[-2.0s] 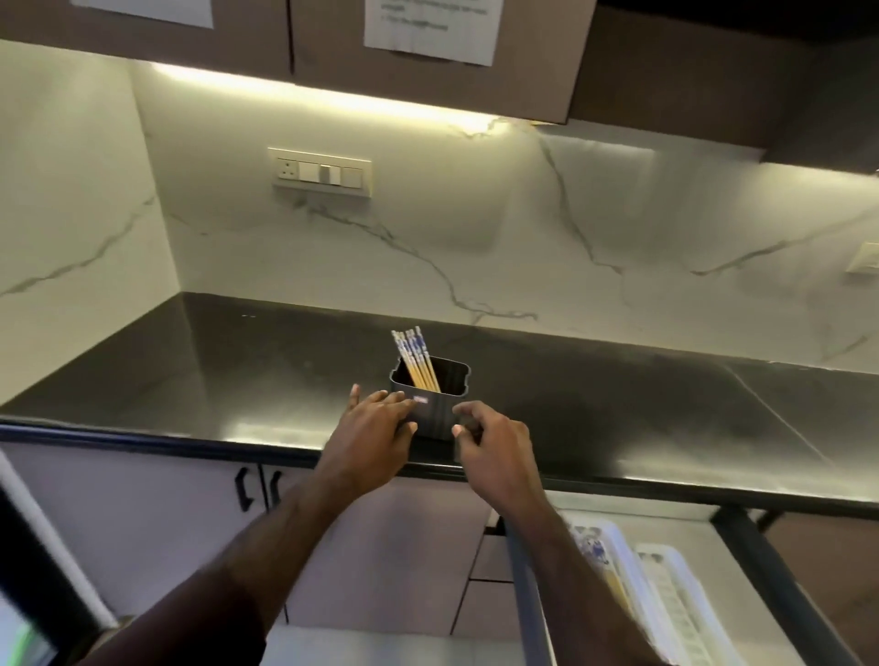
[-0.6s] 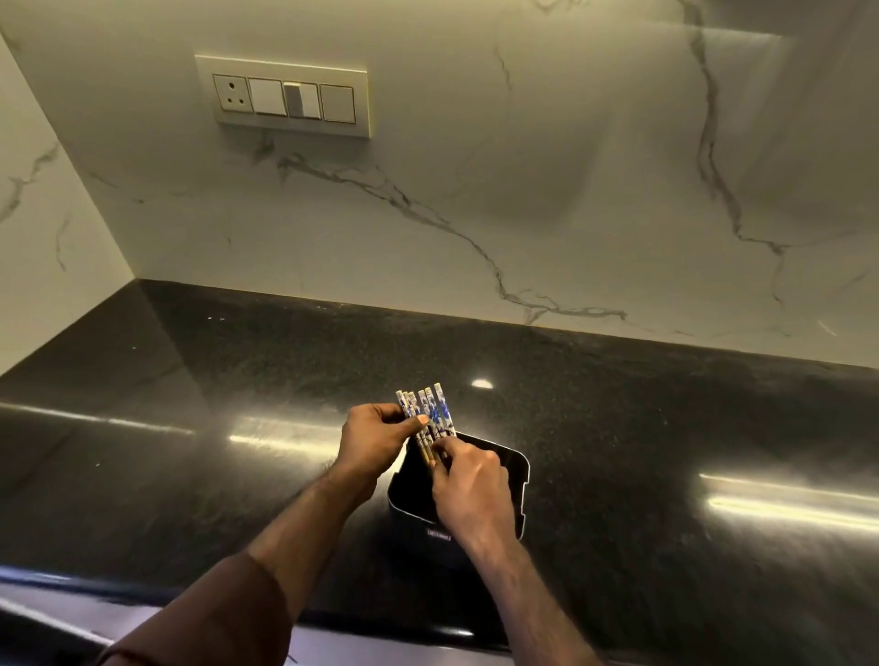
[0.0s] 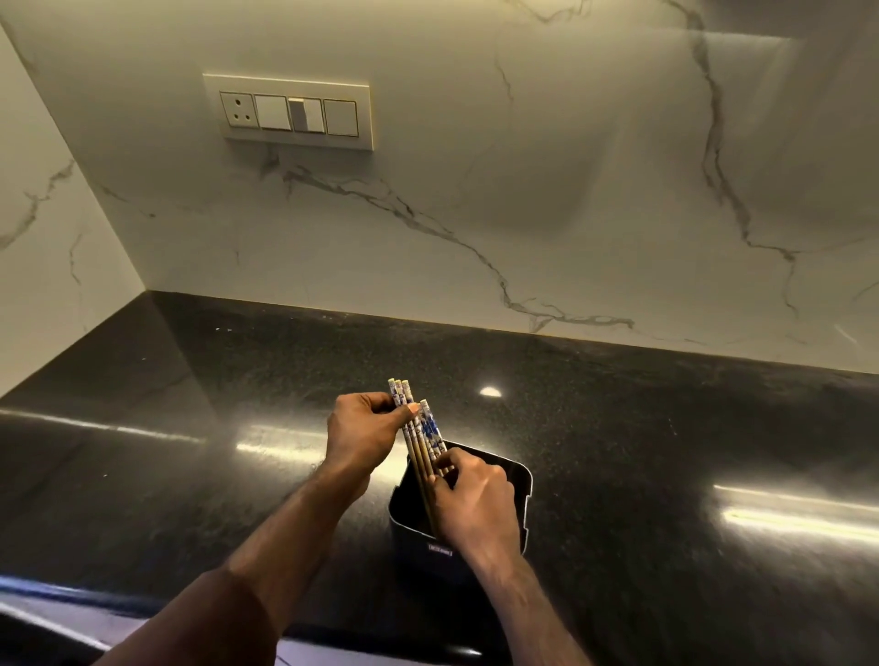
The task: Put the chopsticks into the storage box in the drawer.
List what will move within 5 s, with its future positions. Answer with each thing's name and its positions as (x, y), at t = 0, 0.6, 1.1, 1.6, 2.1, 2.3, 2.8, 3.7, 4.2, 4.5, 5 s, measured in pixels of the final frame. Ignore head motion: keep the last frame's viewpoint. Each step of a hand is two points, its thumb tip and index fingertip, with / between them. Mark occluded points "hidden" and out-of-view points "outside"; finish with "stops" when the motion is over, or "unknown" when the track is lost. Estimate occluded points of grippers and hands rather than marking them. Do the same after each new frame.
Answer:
bunch of wooden chopsticks with blue-white tops: (418, 453) (429, 408) (409, 408) outside outside hidden hidden outside outside outside outside
left hand: (417, 404)/(416, 403) (427, 339)/(430, 332) (409, 297)/(414, 286) (383, 548)/(402, 510) outside unknown
right hand: (434, 468)/(433, 461) (430, 449)/(423, 447) (410, 480)/(403, 469) outside outside unknown

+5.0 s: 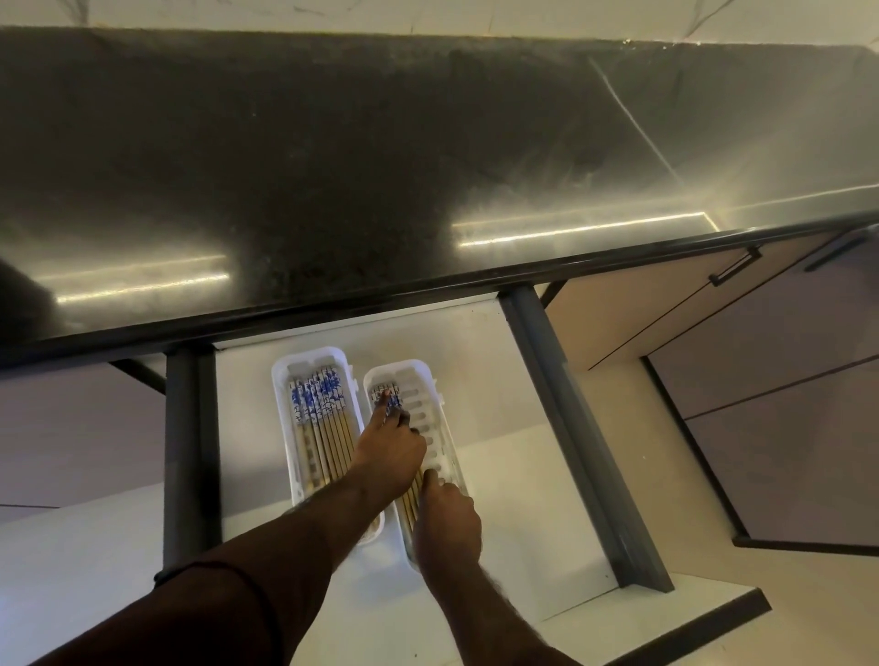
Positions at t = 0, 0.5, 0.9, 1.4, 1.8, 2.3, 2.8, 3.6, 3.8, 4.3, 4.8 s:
left hand: (414, 453)/(409, 433) (423, 448)/(424, 419) (442, 475)/(440, 421) outside/(196, 574) unknown
right hand: (407, 498)/(426, 471) (436, 483)/(446, 465) (455, 496)/(472, 472) outside unknown

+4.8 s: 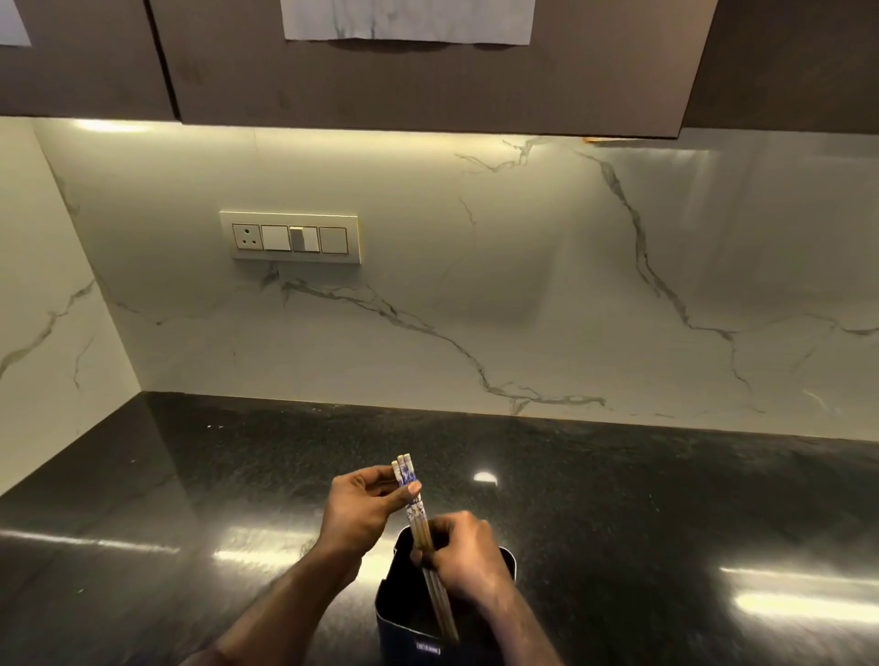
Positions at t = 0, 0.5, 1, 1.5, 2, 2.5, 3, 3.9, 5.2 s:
bunch of wooden chopsticks with blue-white tops: (427, 549) (439, 459) (456, 445) (439, 532) outside hidden hidden outside outside
left hand: (420, 492)/(415, 474) (445, 395)/(443, 377) (467, 379)/(469, 357) (444, 516)/(459, 462) outside unknown
right hand: (418, 555)/(411, 542) (436, 523)/(432, 517) (451, 557)/(443, 550) outside outside unknown

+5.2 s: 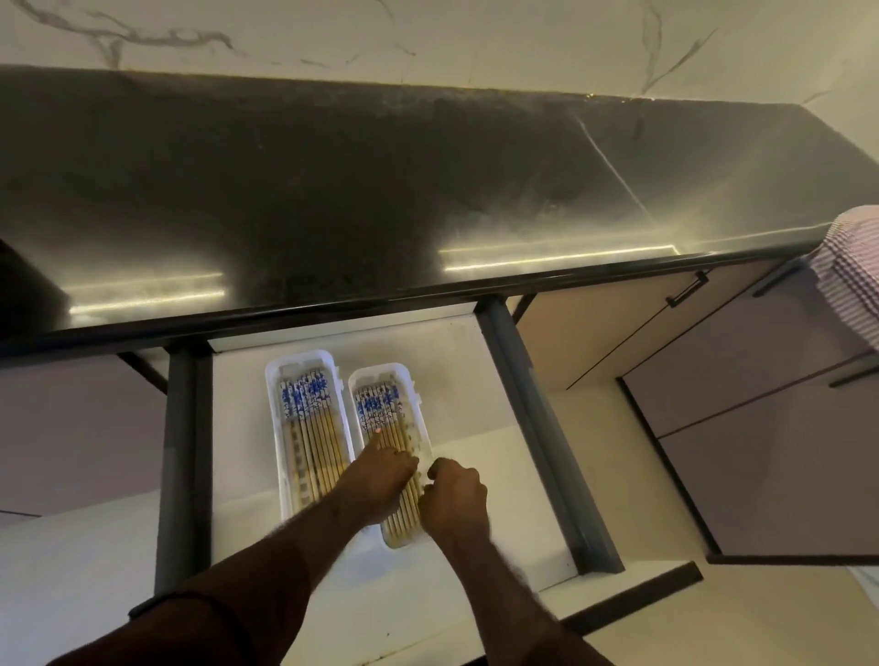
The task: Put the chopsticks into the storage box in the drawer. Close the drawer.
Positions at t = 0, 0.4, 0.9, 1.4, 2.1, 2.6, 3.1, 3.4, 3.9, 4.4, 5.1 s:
left hand: (405, 477)/(414, 463) (400, 504)/(404, 460) outside outside/(316, 655) (383, 475)/(392, 432) (393, 457)/(399, 420) (396, 460)/(401, 420) (379, 506)/(378, 456) outside outside outside
right hand: (424, 479)/(431, 469) (426, 511)/(436, 481) outside outside/(438, 627) (387, 463)/(407, 456) (394, 458)/(400, 455) (403, 459)/(408, 459) (399, 492)/(419, 477) outside outside outside/(422, 661)

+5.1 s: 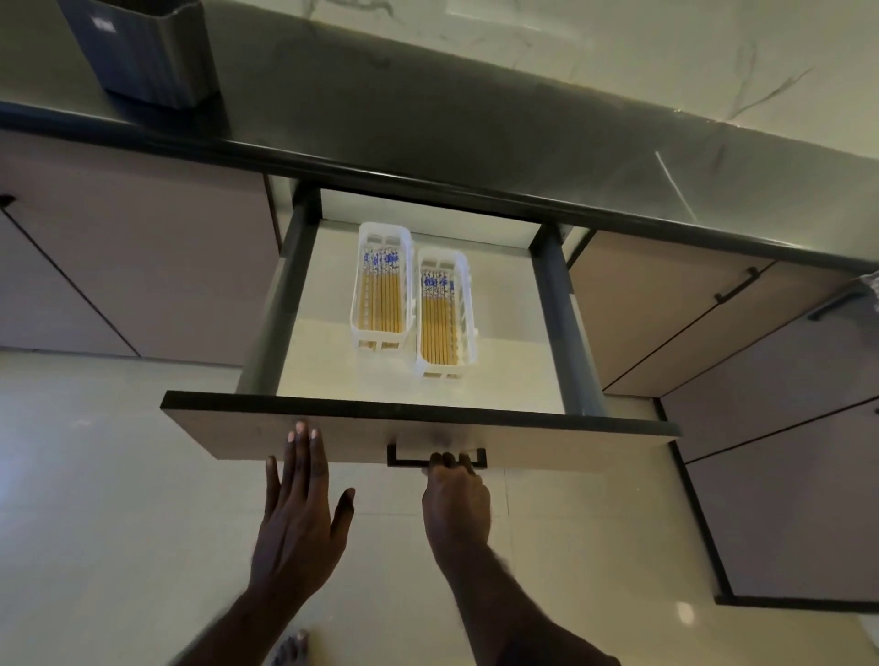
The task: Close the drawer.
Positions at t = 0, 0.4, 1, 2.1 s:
kitchen drawer with black handle: (423, 336) (420, 301) (426, 269) (427, 261)
left hand: (354, 485)/(316, 434) (356, 400)/(326, 361) (363, 302)/(334, 264) (383, 252)/(358, 211)
right hand: (427, 476)/(428, 457) (434, 403)/(429, 391) (427, 310)/(430, 303) (430, 274)/(433, 237)

